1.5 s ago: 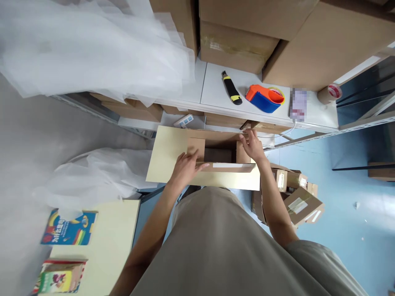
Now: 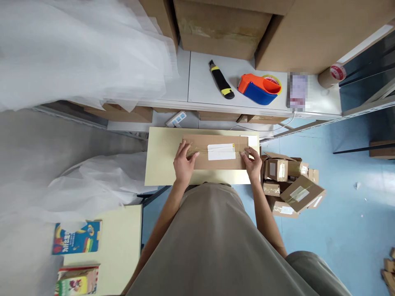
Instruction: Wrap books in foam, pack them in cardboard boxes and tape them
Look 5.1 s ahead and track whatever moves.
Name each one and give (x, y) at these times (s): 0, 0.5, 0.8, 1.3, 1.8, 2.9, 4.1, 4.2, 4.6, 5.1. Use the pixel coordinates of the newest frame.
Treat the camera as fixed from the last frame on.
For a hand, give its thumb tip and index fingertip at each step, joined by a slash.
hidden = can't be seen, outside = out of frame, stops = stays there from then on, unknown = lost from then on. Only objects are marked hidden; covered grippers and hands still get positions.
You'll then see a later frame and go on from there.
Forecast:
orange and blue tape dispenser: (259, 89) (259, 89) (259, 89) (259, 89) (258, 90) (214, 153) (169, 177) stops
left hand: (197, 152)/(191, 145) (185, 147)/(187, 147) (188, 150)/(187, 150) (186, 151)/(189, 150) (225, 112)/(234, 108) (201, 175)/(199, 172) (135, 194)/(127, 182) (132, 191)/(129, 180) (133, 183)/(133, 173) (137, 184)/(138, 172)
right hand: (243, 152)/(244, 150) (244, 154)/(244, 152) (245, 154)/(244, 152) (243, 154)/(244, 153) (256, 99)/(263, 87) (205, 171)/(213, 158) (169, 194)/(179, 179) (166, 194)/(177, 179) (165, 190)/(173, 178) (170, 192)/(174, 179)

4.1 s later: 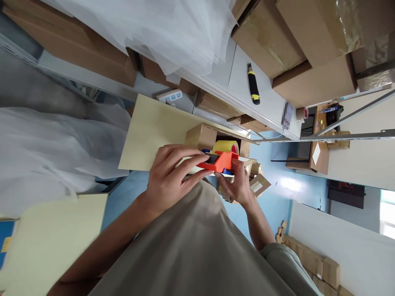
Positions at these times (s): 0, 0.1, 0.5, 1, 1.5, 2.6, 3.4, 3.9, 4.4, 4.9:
brown cardboard box with white labels: (213, 141) (213, 141) (213, 141) (213, 141) (213, 141) (214, 145) (216, 149) (217, 147) (221, 147) (216, 148)
orange and blue tape dispenser: (220, 160) (219, 159) (211, 158) (208, 160) (210, 172) (237, 139) (231, 145) (238, 146) (238, 150) (229, 150)
left hand: (210, 171)/(207, 158) (206, 168)/(203, 156) (196, 160)/(195, 150) (192, 162)/(193, 150) (194, 154)/(192, 158) (201, 134)/(194, 140) (211, 153)/(206, 117) (207, 148)/(203, 119) (206, 150)/(205, 121) (206, 142)/(199, 136)
right hand: (214, 175)/(225, 163) (212, 175)/(223, 163) (206, 172)/(216, 162) (204, 175)/(212, 163) (208, 178)/(216, 167) (226, 138)/(243, 141) (218, 146)/(235, 146) (228, 148)/(241, 146) (227, 152)/(241, 152) (226, 152)/(234, 148)

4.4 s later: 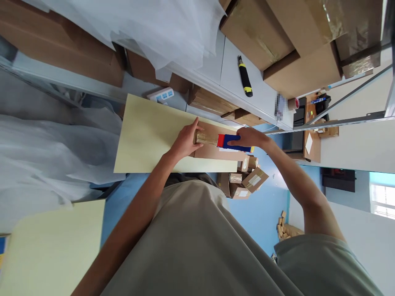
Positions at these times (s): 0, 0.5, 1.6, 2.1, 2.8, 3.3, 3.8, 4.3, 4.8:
brown cardboard box with white labels: (217, 142) (218, 143) (215, 143) (216, 143) (218, 143) (223, 147) (214, 155) (198, 142) (197, 138)
orange and blue tape dispenser: (235, 143) (228, 144) (266, 150) (252, 149) (254, 145) (254, 146) (246, 172) (227, 167) (233, 168)
left hand: (203, 145)/(200, 116) (202, 138)/(195, 132) (196, 135)/(188, 131) (198, 135)/(189, 131) (202, 135)/(192, 130) (206, 141)/(197, 138) (190, 174)/(182, 169) (173, 163)/(168, 158) (221, 172)/(215, 169)
right hand: (225, 145)/(238, 144) (223, 146)/(230, 142) (267, 150)/(267, 151) (251, 149)/(253, 147) (256, 145)/(251, 147) (256, 145)/(251, 149) (249, 173)/(243, 177) (230, 163)/(224, 169) (233, 171)/(232, 170)

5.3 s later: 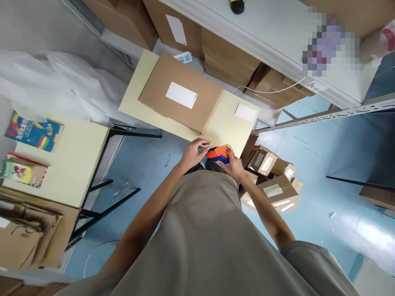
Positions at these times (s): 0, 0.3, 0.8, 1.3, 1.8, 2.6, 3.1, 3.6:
orange and blue tape dispenser: (218, 155) (213, 156) (207, 155) (225, 147) (222, 143) (224, 146) (206, 148) (211, 149)
left hand: (209, 146)/(211, 144) (204, 149)/(203, 150) (196, 147)/(195, 149) (183, 135)/(183, 136) (185, 128)/(186, 128) (209, 119)/(209, 121) (184, 120)/(182, 121) (186, 119)/(180, 119)
right hand: (217, 161)/(223, 154) (211, 164)/(217, 155) (206, 161)/(212, 149) (223, 154)/(230, 144) (218, 148)/(227, 141) (219, 151)/(224, 146) (204, 154)/(207, 147) (210, 156)/(213, 149)

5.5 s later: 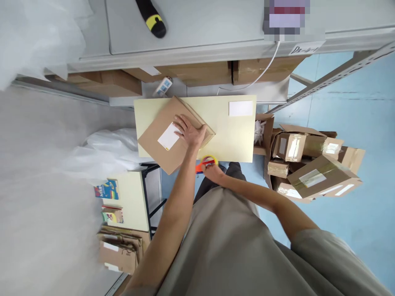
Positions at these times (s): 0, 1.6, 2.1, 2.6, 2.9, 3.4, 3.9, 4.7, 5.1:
brown cardboard box with white labels: (175, 135) (175, 131) (177, 130) (177, 131) (178, 132) (173, 131) (163, 125) (160, 126) (160, 126)
orange and blue tape dispenser: (207, 165) hidden (235, 140) (228, 143) (229, 147) (228, 149) (214, 148) (214, 136) (206, 71)
left hand: (203, 127)/(180, 116) (208, 140)/(192, 132) (209, 145)/(194, 134) (209, 146)/(194, 135) (208, 146)/(194, 135) (207, 144)/(193, 132) (197, 142)/(186, 128) (193, 142)/(189, 133) (191, 100)/(197, 100)

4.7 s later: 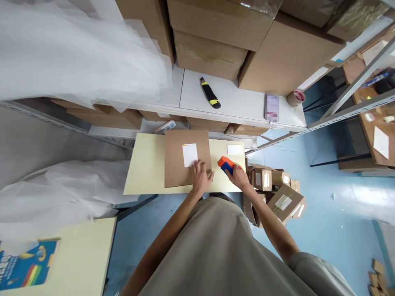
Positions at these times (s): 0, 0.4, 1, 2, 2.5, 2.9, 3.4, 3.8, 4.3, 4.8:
brown cardboard box with white labels: (188, 157) (189, 157) (189, 157) (186, 154) (187, 155) (193, 150) (203, 165) (202, 158) (201, 154) (210, 160)
orange and blue tape dispenser: (228, 166) (243, 128) (241, 102) stops
left hand: (212, 171)/(208, 164) (243, 140)/(245, 141) (237, 127)/(243, 124) (210, 185)/(205, 174) (167, 179)/(166, 176) unknown
right hand: (227, 170)/(233, 168) (244, 138)/(245, 130) (242, 110)/(242, 98) (212, 186)/(207, 179) (209, 186)/(210, 177) (215, 177)/(216, 168) (227, 158)/(230, 161) (230, 151)/(231, 159) (228, 141)/(224, 141) (239, 147)/(233, 145)

